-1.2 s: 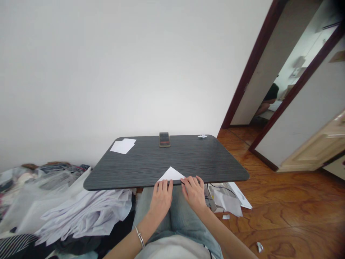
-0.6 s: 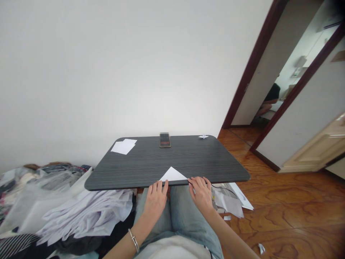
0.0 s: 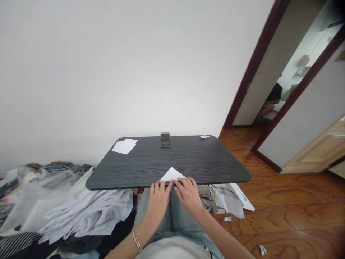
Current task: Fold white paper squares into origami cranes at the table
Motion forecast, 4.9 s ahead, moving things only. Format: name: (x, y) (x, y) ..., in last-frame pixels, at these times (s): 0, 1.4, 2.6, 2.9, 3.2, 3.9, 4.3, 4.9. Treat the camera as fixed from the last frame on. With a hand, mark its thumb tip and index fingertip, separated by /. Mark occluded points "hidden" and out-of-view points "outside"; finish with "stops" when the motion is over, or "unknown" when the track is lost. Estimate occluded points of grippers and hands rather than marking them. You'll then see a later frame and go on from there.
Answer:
white folded paper triangle: (172, 175) (172, 175) (171, 178) (174, 179) (178, 175) (177, 177) stops
left hand: (166, 192)/(172, 180) (157, 193)/(160, 181) (159, 186)/(162, 183) (159, 187)/(164, 183) (151, 178)/(155, 173) (161, 180)/(162, 188) (161, 181)/(163, 185) (160, 185)/(159, 181)
right hand: (177, 188)/(173, 181) (190, 184)/(187, 181) (188, 182)/(186, 180) (193, 177)/(187, 186) (188, 179)/(190, 189) (187, 183)/(190, 193) (187, 184)/(190, 195) (188, 186)/(191, 198)

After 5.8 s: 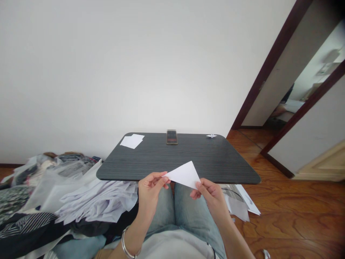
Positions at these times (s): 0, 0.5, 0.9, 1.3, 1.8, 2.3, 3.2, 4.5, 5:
white folded paper triangle: (185, 175) (186, 177) (186, 177) (187, 178) (182, 183) (181, 183) (177, 182) (181, 182) (182, 183)
left hand: (168, 177)/(167, 174) (172, 179)/(171, 175) (172, 177)/(171, 175) (172, 175)/(170, 175) (175, 175)/(174, 179) (176, 176)/(174, 178) (175, 175)/(173, 180) (177, 177)/(175, 175) (174, 180)/(172, 176)
right hand: (196, 182)/(193, 192) (192, 173)/(195, 183) (191, 174)/(191, 182) (190, 175)/(190, 181) (186, 174)/(186, 181) (185, 174)/(185, 181) (185, 177)/(186, 179) (186, 173)/(186, 170) (186, 175)/(187, 179)

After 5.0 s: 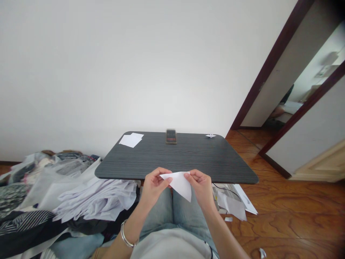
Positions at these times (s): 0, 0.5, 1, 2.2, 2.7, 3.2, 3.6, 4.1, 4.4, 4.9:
left hand: (173, 178)/(171, 174) (170, 174)/(166, 172) (168, 174)/(165, 175) (167, 174)/(166, 175) (167, 175)/(165, 177) (168, 176)/(166, 179) (169, 179)/(168, 179) (168, 180)/(165, 182) (169, 180)/(165, 183) (161, 175)/(162, 180)
right hand: (185, 173)/(185, 178) (185, 174)/(185, 178) (187, 175)/(186, 179) (189, 176)/(188, 179) (189, 176)/(188, 179) (190, 176)/(189, 179) stops

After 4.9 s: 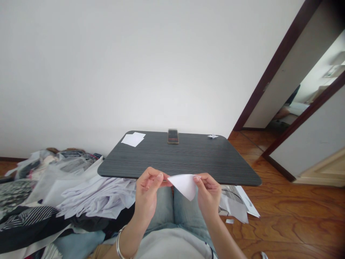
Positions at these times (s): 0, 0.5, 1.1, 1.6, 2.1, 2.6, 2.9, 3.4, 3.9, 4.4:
white folded paper triangle: (185, 184) (184, 183) (182, 179) (184, 180) (177, 171) (180, 168) (185, 168) stops
left hand: (164, 175)/(165, 180) (169, 174)/(168, 176) (169, 170)/(166, 174) (170, 172)/(165, 177) (165, 169)/(160, 174) (173, 178)/(170, 174) (176, 178)/(174, 176) (176, 177)/(174, 185) (176, 176)/(175, 185) (176, 178)/(175, 188)
right hand: (194, 177)/(192, 180) (192, 177)/(192, 180) (181, 177)/(179, 178) (181, 176)/(179, 177) (182, 180)/(183, 182) (191, 169)/(192, 175) (182, 174)/(182, 180) (182, 173)/(183, 186) (178, 175)/(179, 182) (178, 175)/(180, 185)

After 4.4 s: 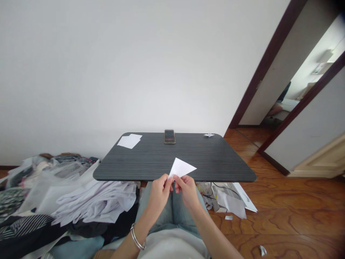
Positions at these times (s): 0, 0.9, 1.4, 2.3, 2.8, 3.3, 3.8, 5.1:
left hand: (172, 178)/(172, 188) (174, 177)/(174, 185) (178, 178)/(176, 185) (176, 177)/(177, 182) (171, 175)/(174, 179) (173, 177)/(174, 183) (175, 177)/(172, 173) (161, 173)/(158, 168)
right hand: (174, 175)/(176, 185) (180, 172)/(182, 181) (178, 173)/(180, 184) (186, 170)/(185, 183) (202, 164)/(194, 170) (185, 171)/(185, 179) (183, 172)/(184, 183) (180, 174)/(179, 175)

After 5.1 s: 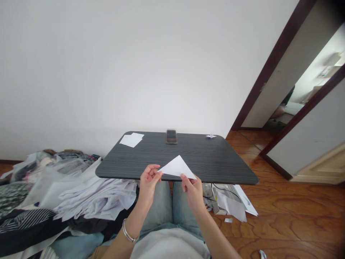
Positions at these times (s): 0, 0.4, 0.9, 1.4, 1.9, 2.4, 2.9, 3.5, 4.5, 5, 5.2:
white folded paper triangle: (178, 168) (186, 172) (184, 172) (182, 172) (181, 173) (177, 173) (173, 169) (176, 171) (177, 169) (175, 169) (179, 168)
left hand: (163, 171)/(160, 167) (167, 173)/(166, 169) (173, 175)/(171, 185) (174, 176)/(172, 187) (172, 176)/(171, 187) (169, 176)/(167, 187) (166, 173)/(166, 183) (169, 174)/(168, 185) (172, 175)/(171, 177) (174, 176)/(174, 178) (167, 175)/(165, 181)
right hand: (182, 174)/(181, 175) (179, 174)/(180, 183) (179, 172)/(182, 181) (176, 173)/(178, 183) (175, 180)/(177, 185) (186, 179)/(190, 186) (191, 176)/(189, 178) (189, 176)/(192, 182) (187, 170)/(184, 179) (186, 172)/(183, 182) (190, 171)/(187, 180)

